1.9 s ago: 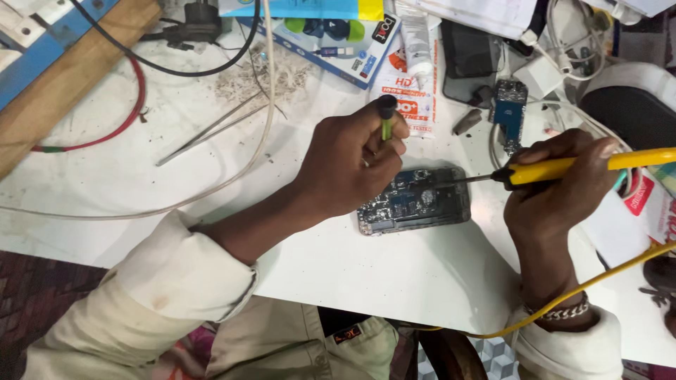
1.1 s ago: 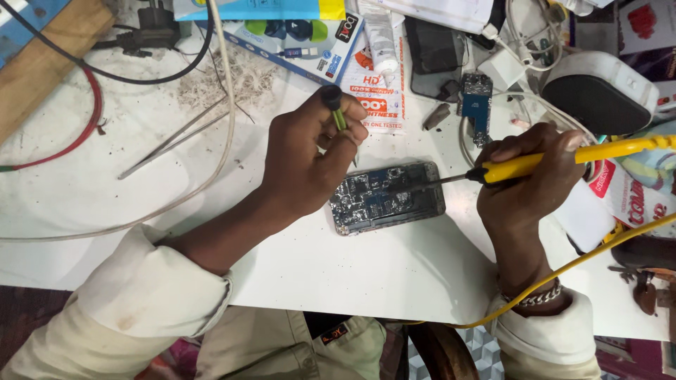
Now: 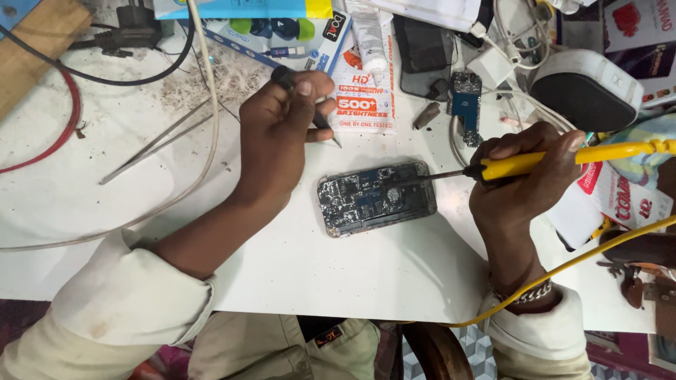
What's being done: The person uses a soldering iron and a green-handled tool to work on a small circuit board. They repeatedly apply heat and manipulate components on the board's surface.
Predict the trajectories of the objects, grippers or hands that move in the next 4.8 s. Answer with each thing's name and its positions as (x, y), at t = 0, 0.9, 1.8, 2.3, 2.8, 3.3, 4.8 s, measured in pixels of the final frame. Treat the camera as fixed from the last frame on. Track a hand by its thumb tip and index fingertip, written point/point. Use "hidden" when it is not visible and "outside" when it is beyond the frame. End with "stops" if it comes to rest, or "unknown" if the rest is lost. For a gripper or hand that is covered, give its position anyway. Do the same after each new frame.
yellow soldering iron: (518, 165) (506, 154) (537, 148) (537, 146) (534, 154) (535, 152) (556, 121)
green and black screwdriver: (309, 107) (321, 127) (337, 118) (338, 121) (339, 128) (340, 132) (325, 97)
left hand: (305, 79)/(324, 78) (347, 126)/(349, 126) (358, 127)/(352, 116) (355, 127)/(354, 116) (360, 133)/(355, 121) (359, 136)/(357, 123) (319, 84)/(318, 86)
right hand: (589, 144)/(519, 162) (581, 144)/(498, 155) (621, 142)/(535, 165) (615, 142)/(534, 162) (620, 142)/(537, 166) (624, 137)/(537, 164) (632, 117)/(556, 91)

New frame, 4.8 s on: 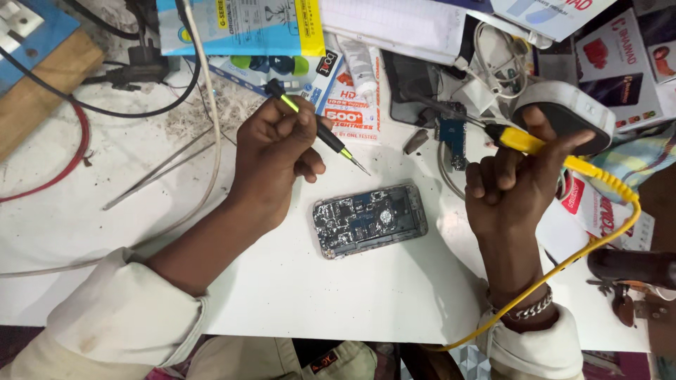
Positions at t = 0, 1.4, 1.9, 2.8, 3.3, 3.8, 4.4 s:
yellow soldering iron: (528, 145) (498, 172) (474, 179) (488, 193) (522, 168) (488, 168) (476, 175)
green and black screwdriver: (317, 128) (313, 139) (312, 142) (305, 125) (306, 128) (325, 159) (332, 160)
left hand: (312, 117)/(310, 118) (318, 135)/(325, 129) (319, 139)/(323, 135) (297, 115)/(306, 109) (299, 112)/(310, 121) (337, 150)/(333, 152) (345, 164)/(331, 170)
right hand: (592, 139)/(525, 118) (487, 204)/(530, 146) (456, 172)/(493, 129) (473, 208)/(479, 150) (570, 187)/(506, 153) (546, 157)/(480, 170) (527, 152)/(459, 182)

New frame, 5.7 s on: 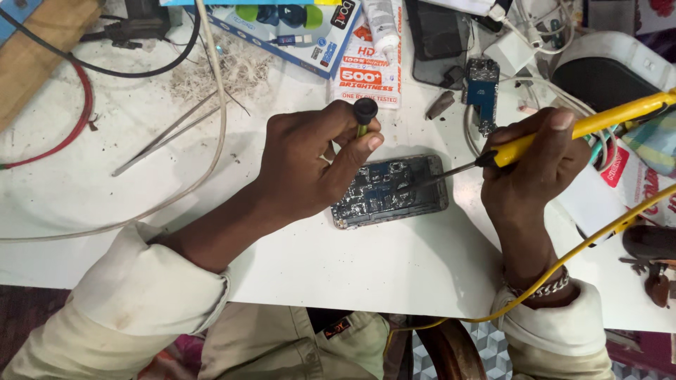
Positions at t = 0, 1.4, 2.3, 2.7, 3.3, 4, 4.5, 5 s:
yellow soldering iron: (523, 146) (524, 156) (542, 149) (526, 155) (554, 129) (546, 117) (535, 117) (533, 121)
green and black screwdriver: (362, 129) (423, 283) hidden hidden (396, 314) (347, 131) (359, 144) (348, 142)
left hand: (377, 136)/(368, 131) (439, 325)/(455, 310) outside/(500, 371) outside/(484, 357) (454, 352)/(431, 303) (341, 98)/(345, 105) (346, 110)/(358, 122) (346, 106)/(357, 124)
right hand: (571, 118)/(508, 153) (573, 133)/(510, 152) (573, 129)/(513, 144) (560, 126)/(503, 144) (610, 98)/(547, 124) (591, 84)/(530, 116) (583, 87)/(518, 116) (582, 92)/(510, 123)

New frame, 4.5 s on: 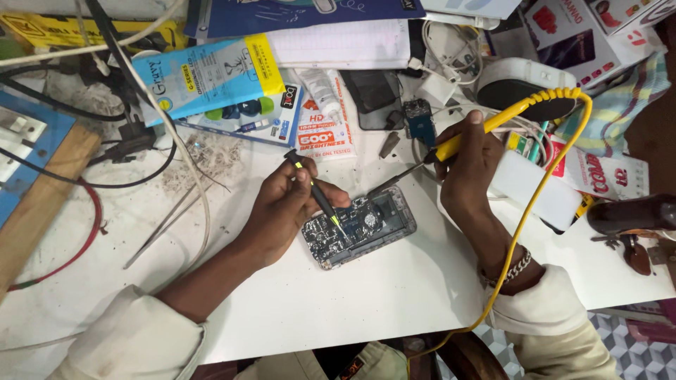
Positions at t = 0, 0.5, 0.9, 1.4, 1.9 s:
green and black screwdriver: (318, 194) (309, 195) (298, 182) (299, 189) (298, 188)

